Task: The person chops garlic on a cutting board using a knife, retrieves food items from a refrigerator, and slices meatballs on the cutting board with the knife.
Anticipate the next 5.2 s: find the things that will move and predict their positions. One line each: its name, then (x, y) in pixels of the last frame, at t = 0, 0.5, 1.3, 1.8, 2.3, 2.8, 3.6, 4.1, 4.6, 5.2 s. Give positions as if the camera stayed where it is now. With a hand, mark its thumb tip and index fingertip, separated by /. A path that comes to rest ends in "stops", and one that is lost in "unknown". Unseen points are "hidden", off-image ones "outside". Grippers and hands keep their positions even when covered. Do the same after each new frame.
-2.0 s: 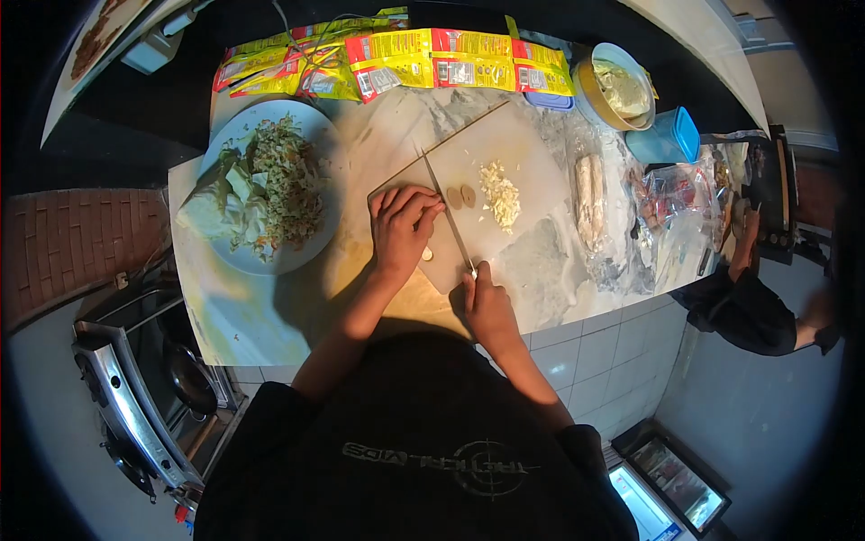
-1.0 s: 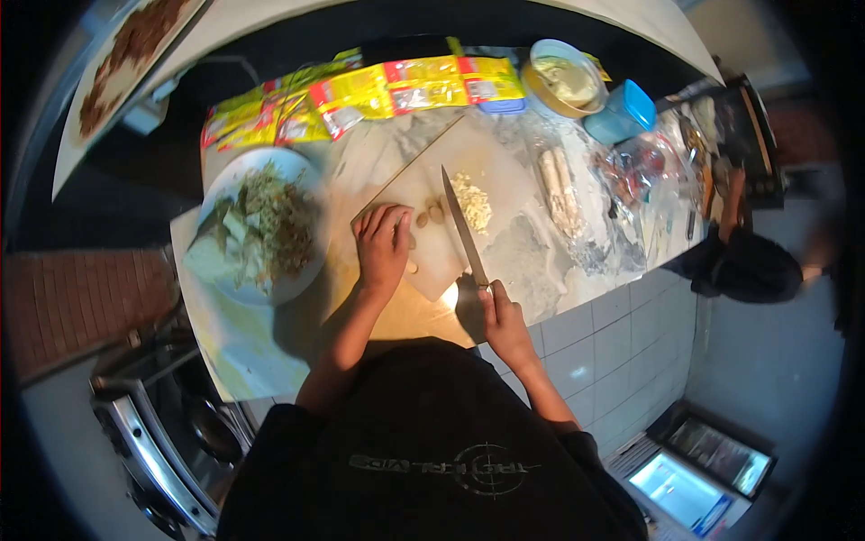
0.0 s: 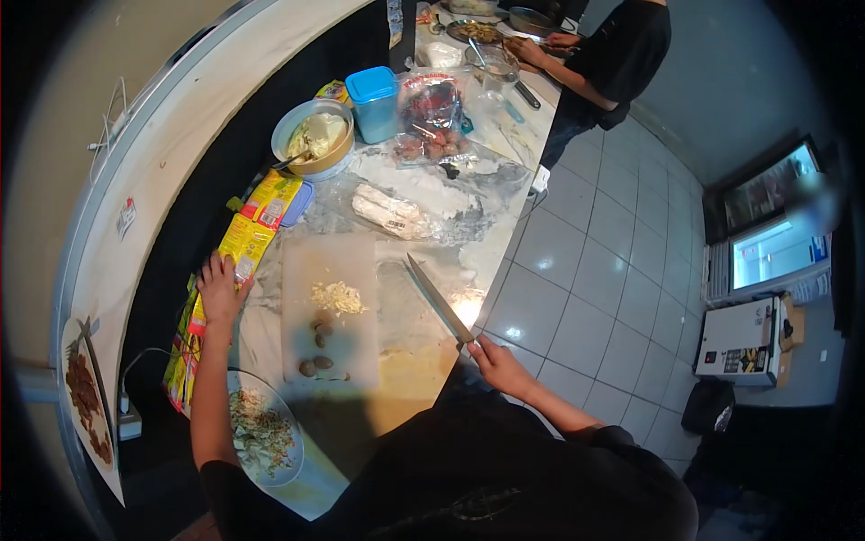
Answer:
long kitchen knife: (446, 311) (444, 313) (453, 301) (461, 301) (471, 301) (457, 298) (449, 302) (451, 301) (403, 325) (339, 332)
strip of yellow seasoning packets: (227, 268) (194, 258) (198, 263) (197, 265) (193, 270) (195, 276) (190, 266) (211, 245) (200, 257) (200, 257)
left hand: (247, 279)/(230, 251) (190, 272)/(181, 243) (220, 256)/(213, 233) (213, 258)/(204, 236) (222, 261)/(206, 234) (225, 270)/(206, 234) (209, 232)/(200, 213) (250, 228)/(231, 204) (363, 370)/(305, 365) (318, 348)/(276, 332)
right hand: (470, 343)/(475, 344) (469, 344)/(474, 344) (477, 335)/(482, 333) (483, 331)/(487, 337) (492, 336)/(495, 335) (479, 330)/(485, 339) (471, 331)/(480, 342) (475, 332)/(482, 341) (442, 346)/(448, 342) (376, 340)/(385, 336)

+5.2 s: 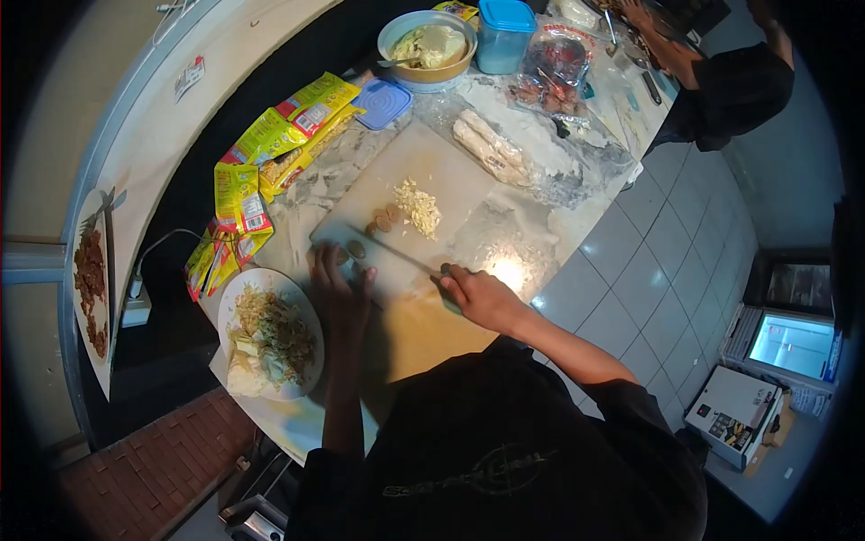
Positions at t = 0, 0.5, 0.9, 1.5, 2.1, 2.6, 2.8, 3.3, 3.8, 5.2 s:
brown meatball: (355, 249) (359, 243) (361, 249) (364, 255) (373, 253) stops
left hand: (376, 267)/(334, 240) (367, 250)/(351, 236) (372, 257)/(360, 245) (363, 262)/(363, 248) (380, 258)/(370, 245) (377, 255)/(366, 244) (377, 256)/(366, 244) (378, 257)/(366, 244) (378, 255)/(368, 249) (376, 256)/(369, 252)
right hand: (445, 277)/(452, 275) (440, 275)/(449, 272) (440, 283)/(445, 279) (444, 290)/(448, 287) (443, 298)/(449, 297) (443, 300)/(450, 296) (442, 300)/(451, 296) (440, 299)/(450, 296) (439, 299)/(448, 294) (429, 297)/(442, 286)

